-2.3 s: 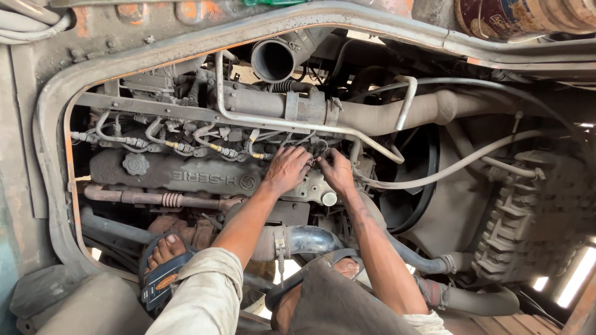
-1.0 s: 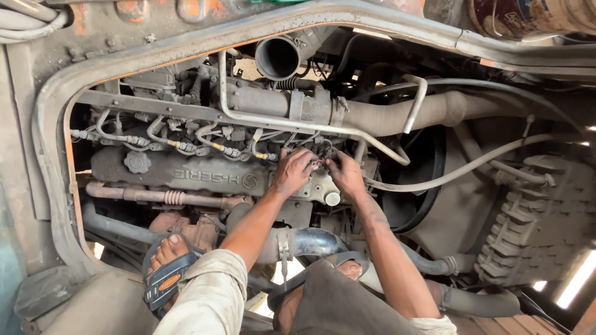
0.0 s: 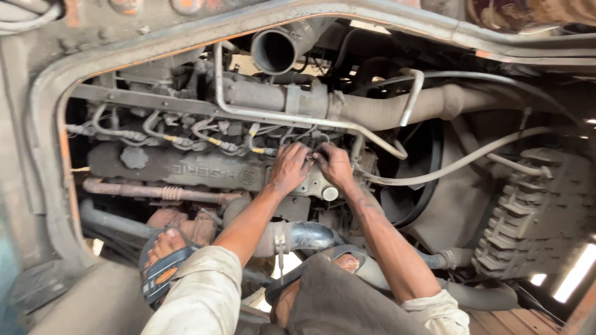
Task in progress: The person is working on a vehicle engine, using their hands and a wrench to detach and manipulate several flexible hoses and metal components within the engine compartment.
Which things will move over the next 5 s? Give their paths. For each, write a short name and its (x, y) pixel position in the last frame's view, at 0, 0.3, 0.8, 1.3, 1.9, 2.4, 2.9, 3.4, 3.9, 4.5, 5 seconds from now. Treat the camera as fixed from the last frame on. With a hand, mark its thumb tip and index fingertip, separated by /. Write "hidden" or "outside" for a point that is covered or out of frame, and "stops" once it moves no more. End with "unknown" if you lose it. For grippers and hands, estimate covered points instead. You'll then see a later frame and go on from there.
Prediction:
grey flexible hose with yellow band: hidden hidden hidden hidden (299, 157) (294, 154) (288, 151) (283, 148) (284, 146) stops
left hand: (311, 163)/(307, 150) (309, 166)/(307, 156) (309, 163)/(299, 152) (300, 161)/(292, 152) (286, 159)/(279, 153) (283, 156)/(282, 152) (280, 153)/(278, 149) (277, 155)/(276, 144) (277, 157)/(281, 153) (286, 153)/(286, 151) (280, 151)/(277, 152)
right hand: (315, 153)/(318, 149) (318, 157)/(323, 152) (314, 155)/(317, 150) (310, 162)/(310, 151) (299, 167)/(304, 163) (288, 159)/(292, 149) (284, 158)/(288, 151) (286, 157)/(294, 152) (288, 159)/(293, 153) (288, 166)/(289, 157) (296, 161)/(302, 149)

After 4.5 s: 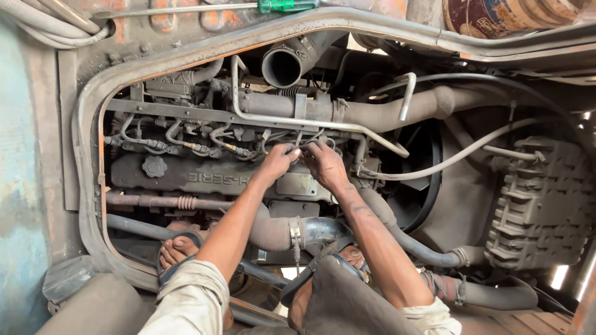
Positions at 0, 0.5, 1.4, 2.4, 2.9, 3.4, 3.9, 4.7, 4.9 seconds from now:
grey flexible hose with yellow band: (299, 142) (297, 143) hidden (308, 159) (311, 140) stops
left hand: (300, 152)/(300, 152) (295, 151)/(292, 153) (322, 144)/(317, 140) unknown
right hand: (304, 160)/(305, 151) (311, 155)/(316, 144) (334, 138)/(325, 136) (364, 150)/(356, 153) (346, 167)/(342, 170) stops

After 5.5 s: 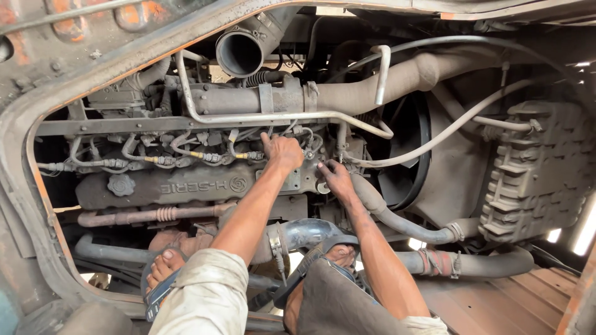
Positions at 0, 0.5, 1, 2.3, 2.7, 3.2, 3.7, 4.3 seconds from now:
grey flexible hose with yellow band: (286, 130) (280, 143) (275, 157) (275, 157) (275, 157) (275, 157) (278, 147) (307, 145)
grey flexible hose with yellow band and white tag: (237, 154) (237, 154) hidden (237, 137) (238, 131) (226, 142) (230, 148) (230, 148)
left hand: (296, 157)/(292, 157) (294, 147)/(286, 146) (287, 133)/(294, 119) (251, 157)/(249, 159) (240, 152)/(240, 152) (225, 128)/(223, 129) (232, 176)/(220, 163) (192, 154)/(181, 148)
right hand: (319, 164)/(319, 170) (318, 162)/(320, 161) (317, 171)/(319, 173) (314, 171)/(315, 174) (312, 169)/(315, 169) (307, 173)/(312, 168) (293, 150)/(295, 143) (317, 148)/(323, 139)

